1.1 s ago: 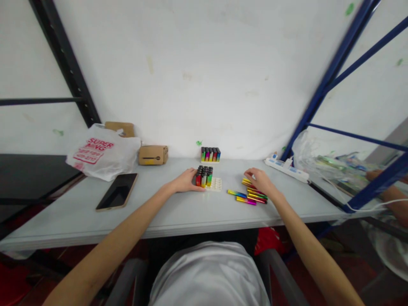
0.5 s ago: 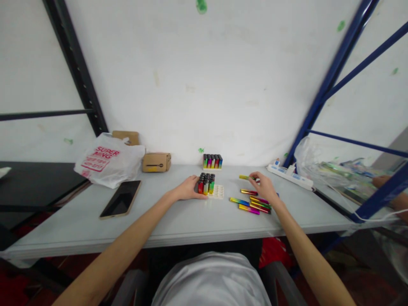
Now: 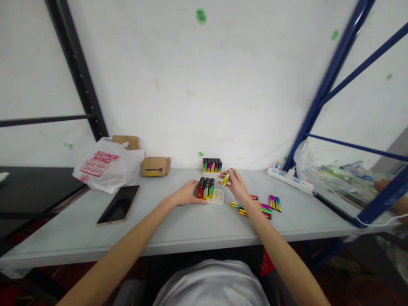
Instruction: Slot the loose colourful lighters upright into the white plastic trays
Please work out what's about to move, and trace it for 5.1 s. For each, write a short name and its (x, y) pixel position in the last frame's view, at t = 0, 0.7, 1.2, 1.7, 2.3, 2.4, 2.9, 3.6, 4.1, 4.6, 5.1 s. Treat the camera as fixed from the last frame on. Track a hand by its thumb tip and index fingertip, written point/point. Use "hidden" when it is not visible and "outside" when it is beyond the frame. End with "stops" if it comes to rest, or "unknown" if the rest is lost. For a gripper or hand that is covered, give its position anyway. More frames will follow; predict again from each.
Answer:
green and gold lighter: (226, 178) (228, 183) (227, 184) (220, 193) (212, 193) stops
red and gold lighter: (252, 197) (252, 197) (252, 197) (252, 197) (252, 197) (252, 197) (249, 196) (240, 166) (225, 179) (229, 181) (221, 184)
right hand: (229, 170)/(227, 174) (221, 180)/(227, 189) (221, 181)/(226, 190) (219, 182)/(219, 189) (209, 193)/(214, 196) (208, 195)/(215, 198) (249, 193)/(249, 193) (242, 163)/(240, 164) (223, 175)/(222, 181) (227, 175)/(229, 184) (220, 178)/(221, 178)

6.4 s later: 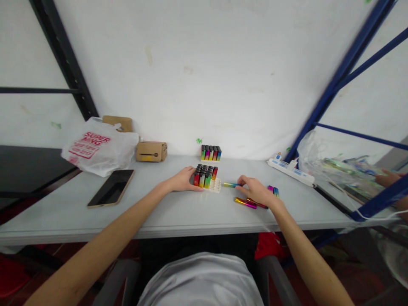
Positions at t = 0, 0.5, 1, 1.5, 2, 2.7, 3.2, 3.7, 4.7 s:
blue and gold lighter: (232, 184) (226, 165) (226, 168) (225, 170) (219, 175) (214, 174) stops
magenta and gold lighter: (246, 203) (246, 203) (246, 203) (246, 203) (246, 203) (246, 203) (246, 203) (246, 203) (234, 173)
magenta and gold lighter: (270, 189) (270, 189) (270, 189) (270, 189) (270, 189) (270, 189) (260, 188) (251, 187) hidden
right hand: (236, 187)/(237, 187) (229, 157)/(228, 160) unknown

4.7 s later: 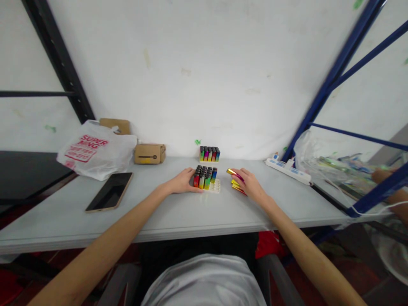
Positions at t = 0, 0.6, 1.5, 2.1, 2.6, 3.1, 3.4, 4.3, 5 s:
magenta and gold lighter: (235, 173) (228, 165) (231, 165) (230, 171) (223, 176) (214, 177) stops
blue and gold lighter: (275, 194) (275, 194) (275, 194) (275, 194) (275, 194) (275, 194) (265, 189) (240, 176) (230, 175)
right hand: (233, 177)/(229, 172) (226, 163)/(226, 166) (228, 163)/(226, 167) (224, 169)/(228, 177) (222, 169)/(224, 178) (212, 179)/(216, 182) (227, 170)/(229, 175) (239, 176)/(240, 177) (223, 174)/(230, 182)

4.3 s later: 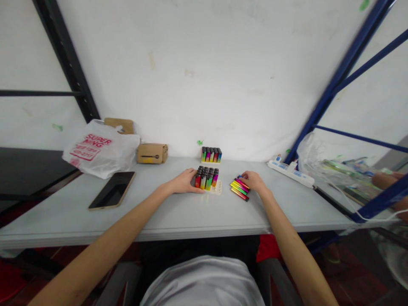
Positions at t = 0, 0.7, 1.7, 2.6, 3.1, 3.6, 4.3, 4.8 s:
blue and gold lighter: (242, 178) (231, 177) (219, 182) (216, 181) stops
magenta and gold lighter: (242, 184) hidden hidden hidden (242, 184) (237, 168) (232, 170) (230, 174)
right hand: (240, 178)/(241, 179) (224, 176)/(232, 183) (218, 180)/(225, 187) (213, 183)/(220, 187) (241, 182)/(242, 183) (236, 169)/(235, 168) (228, 171)/(229, 168) (223, 171)/(230, 181)

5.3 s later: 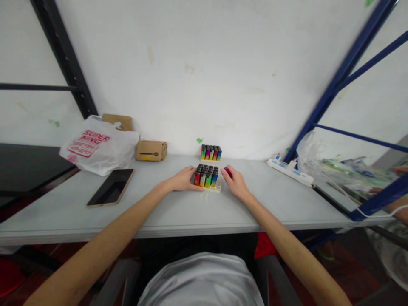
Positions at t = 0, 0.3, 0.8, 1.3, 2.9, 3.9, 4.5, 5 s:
green and gold lighter: (208, 180) (208, 180) (208, 180) (208, 180) (200, 183) stops
magenta and gold lighter: (228, 173) (225, 180) (216, 182) (214, 181) (206, 185) stops
magenta and gold lighter: hidden hidden hidden (240, 185) (228, 166) (218, 176) stops
left hand: (203, 190)/(202, 174) (203, 191)/(202, 174) (203, 191)/(202, 174) (204, 191)/(201, 175) (195, 191)/(197, 170) stops
right hand: (222, 171)/(224, 177) (220, 174)/(222, 179) (213, 181)/(219, 185) (235, 178)/(237, 182) (222, 162)/(224, 171) (215, 170)/(220, 179) (218, 179)/(219, 180) (237, 184)/(237, 182)

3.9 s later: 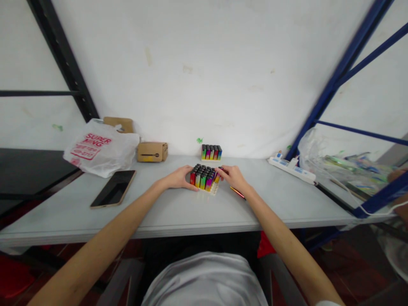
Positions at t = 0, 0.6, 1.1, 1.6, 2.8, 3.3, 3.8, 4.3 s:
green and gold lighter: (240, 188) (240, 188) (242, 182) (239, 171) (239, 169) (224, 177) (217, 179) (218, 178)
right hand: (216, 170)/(221, 178) (219, 179)/(220, 179) (238, 183)/(238, 181) (233, 171)/(234, 171) (232, 167)/(233, 172) (223, 172)/(225, 178) (213, 176)/(219, 180) (214, 177)/(222, 182)

